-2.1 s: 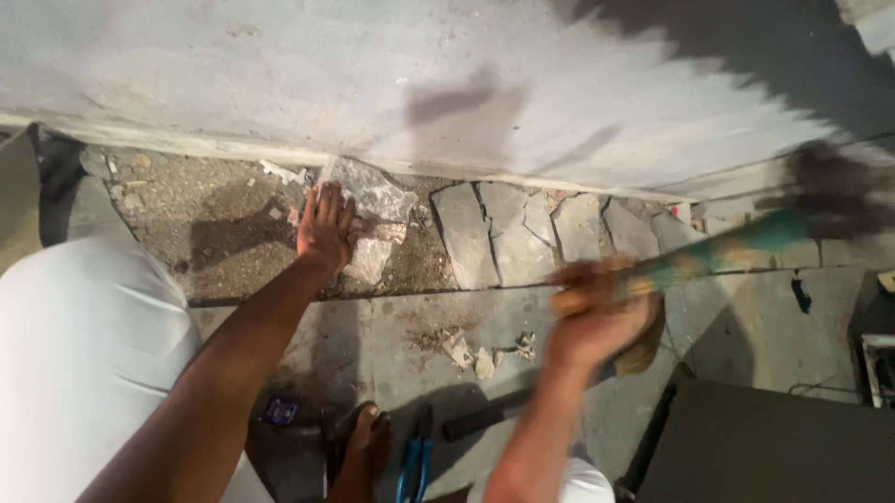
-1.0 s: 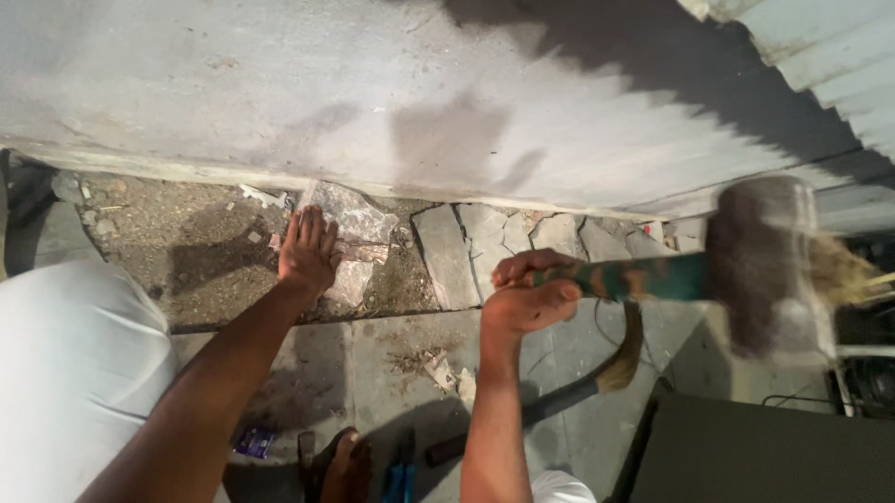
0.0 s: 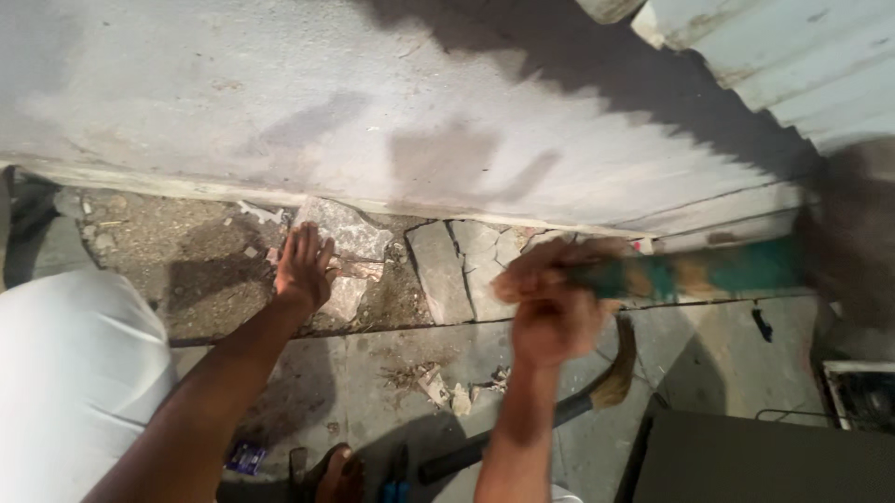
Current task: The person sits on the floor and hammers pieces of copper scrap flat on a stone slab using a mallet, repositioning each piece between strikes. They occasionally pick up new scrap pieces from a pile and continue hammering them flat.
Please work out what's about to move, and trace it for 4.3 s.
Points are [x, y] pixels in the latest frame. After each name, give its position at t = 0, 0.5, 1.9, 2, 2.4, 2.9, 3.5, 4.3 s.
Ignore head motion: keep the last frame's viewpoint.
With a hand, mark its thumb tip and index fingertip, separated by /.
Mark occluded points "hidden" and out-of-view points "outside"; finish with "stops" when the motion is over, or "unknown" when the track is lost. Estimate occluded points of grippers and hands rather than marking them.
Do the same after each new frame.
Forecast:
mallet with green-taped handle: [755, 265] [388, 294] [736, 395] [611, 392] [394, 283] [586, 365] [692, 284] [618, 251]
right hand: [560, 288]/[559, 269] [357, 335]/[362, 345] [574, 285]/[558, 286] [476, 287]/[471, 292] [371, 318]/[369, 326] [469, 278]/[462, 283] [551, 273]/[552, 274] [541, 266]/[523, 264]

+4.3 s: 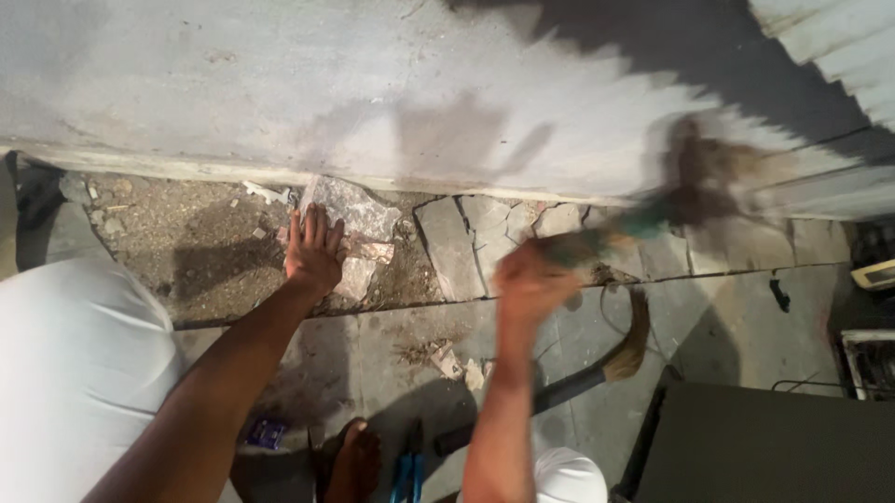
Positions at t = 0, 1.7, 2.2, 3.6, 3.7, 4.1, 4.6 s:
mallet with green-taped handle: [636, 224] [663, 241] [387, 270] [413, 344] stops
copper scrap piece: [359, 247] [358, 252] [355, 249] [321, 226] [323, 225] [329, 224] [349, 226]
left hand: [345, 249]/[340, 217] [345, 252]/[343, 218] [346, 250]/[344, 217] [337, 270]/[314, 270] [333, 269]/[317, 270] [321, 264]/[325, 255] [308, 238]/[310, 231]
right hand: [555, 241]/[536, 239] [513, 251]/[509, 275] [368, 309]/[366, 317] [389, 410]/[398, 414] stops

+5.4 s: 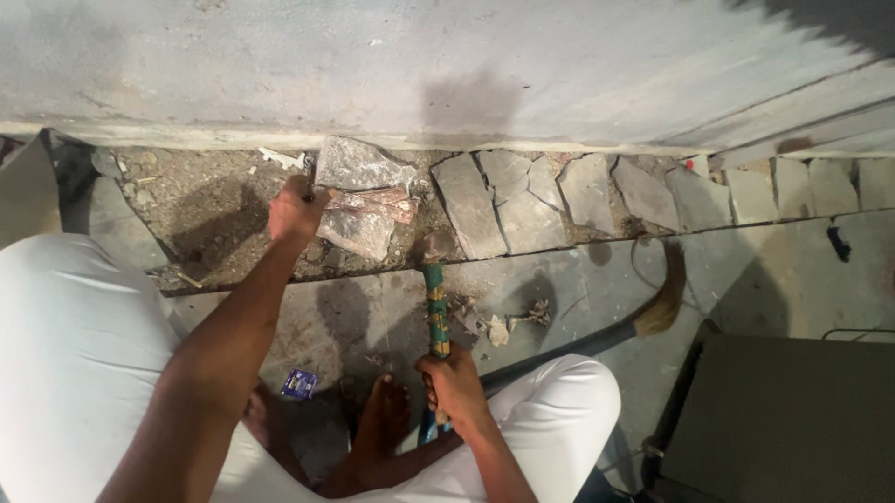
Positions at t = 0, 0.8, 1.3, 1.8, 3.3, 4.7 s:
mallet with green-taped handle: [436, 300] [434, 302] [449, 262] [382, 224] [477, 281] [603, 252]
left hand: [337, 191]/[314, 184] [339, 198]/[322, 185] [337, 195]/[317, 202] [337, 196]/[313, 203] [314, 193]/[302, 185] [347, 203]/[333, 176]
right hand: [420, 362]/[428, 363] [418, 364]/[426, 368] [420, 323]/[428, 341] [373, 244]/[392, 247] [409, 238]/[413, 245] [443, 246]/[463, 253]

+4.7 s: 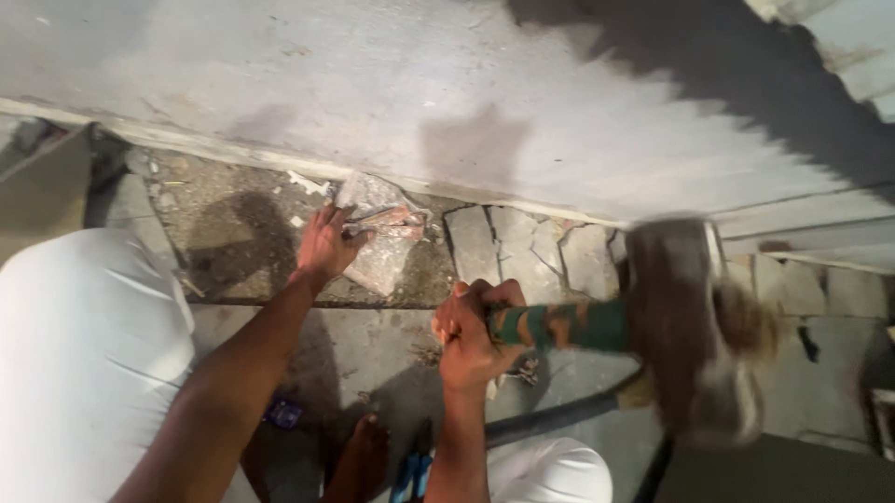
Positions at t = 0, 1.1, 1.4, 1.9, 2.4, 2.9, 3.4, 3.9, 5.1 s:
mallet with green-taped handle: [608, 326] [392, 278] [540, 250] [406, 298] [587, 385] [464, 266] [402, 284] [710, 383] [656, 454]
copper scrap piece: [380, 221] [370, 237] [382, 241] [374, 239] [379, 246] [384, 247] [379, 243] [379, 246] [388, 273]
left hand: [358, 234]/[349, 206] [357, 230]/[331, 222] [359, 230]/[328, 213] [358, 229]/[322, 214] [355, 228]/[320, 217] [360, 234]/[318, 216] [357, 233]/[330, 225] [354, 233]/[329, 231] [357, 265]/[373, 245]
right hand: [455, 295]/[474, 304] [379, 284]/[382, 292] [466, 268]/[468, 288] [369, 317]/[371, 326] [482, 282]/[483, 293] [423, 288]/[424, 297] [400, 275]/[402, 275] [522, 276]/[537, 279] [519, 327]/[525, 356]

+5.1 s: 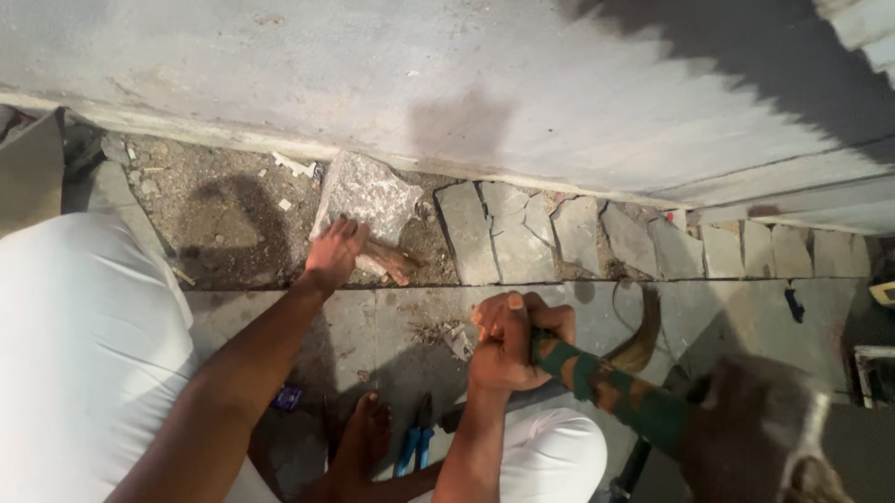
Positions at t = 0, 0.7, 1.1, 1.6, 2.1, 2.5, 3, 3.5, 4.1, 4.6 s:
mallet with green-taped handle: [650, 412] [498, 287] [398, 270] [400, 266] [435, 247] [412, 248] [400, 254] [438, 260] [502, 242] [488, 241]
copper scrap piece: [380, 254] [370, 202] [368, 228] [371, 216] stops
left hand: [349, 247]/[364, 227] [337, 220]/[341, 206] [340, 238]/[350, 217] [340, 236]/[349, 208] [345, 235]/[353, 207] [345, 233]/[352, 210] [347, 229]/[353, 207] [349, 229]/[352, 210] [349, 238]/[354, 216] [352, 236]/[352, 209]
right hand: [514, 298]/[521, 327] [415, 272]/[428, 275] [370, 295]/[370, 296] [374, 291]/[376, 293] [387, 280]/[389, 288] [383, 294]/[387, 298] [383, 299]/[383, 303] [403, 278]/[403, 285] [427, 262]/[436, 269] [440, 275]/[439, 283]

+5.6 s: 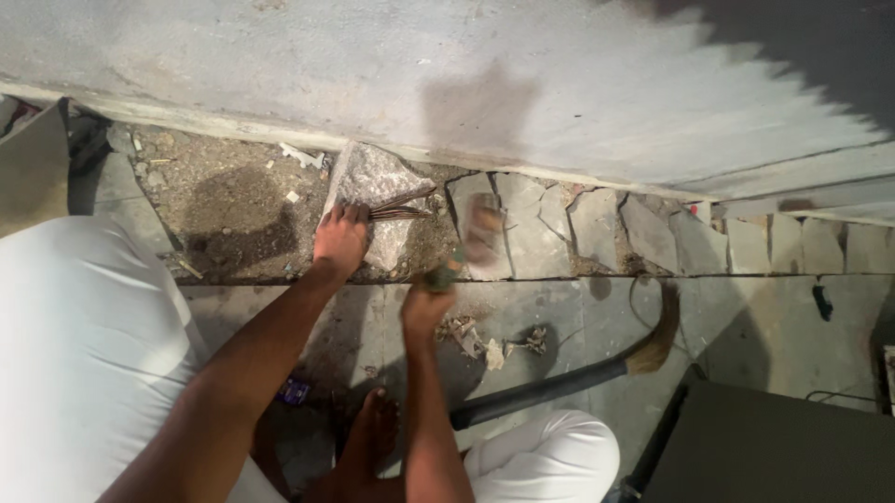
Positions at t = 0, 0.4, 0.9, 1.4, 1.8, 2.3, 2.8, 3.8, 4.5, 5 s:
mallet with green-taped handle: [456, 260] [506, 242] [423, 262] [442, 263] [413, 263] [418, 265] [424, 245] [384, 244] stops
copper scrap piece: [390, 208] [391, 211] [389, 216] [392, 213] [385, 219] [391, 217] [374, 210] [373, 210] [371, 213] [399, 219]
left hand: [361, 231]/[362, 210] [361, 226]/[362, 208] [360, 229]/[361, 211] [361, 227]/[361, 210] [361, 226]/[363, 208] [377, 236]/[363, 214] [350, 218]/[348, 204] [358, 211]/[359, 201] stops
right hand: [418, 271]/[419, 274] [451, 269]/[455, 280] [393, 290]/[390, 297] [411, 290]/[424, 276] [392, 294]/[384, 303] [389, 296]/[386, 300] [396, 284]/[397, 286] [366, 282]/[366, 287] [367, 280]/[365, 286] [367, 272]/[366, 277]

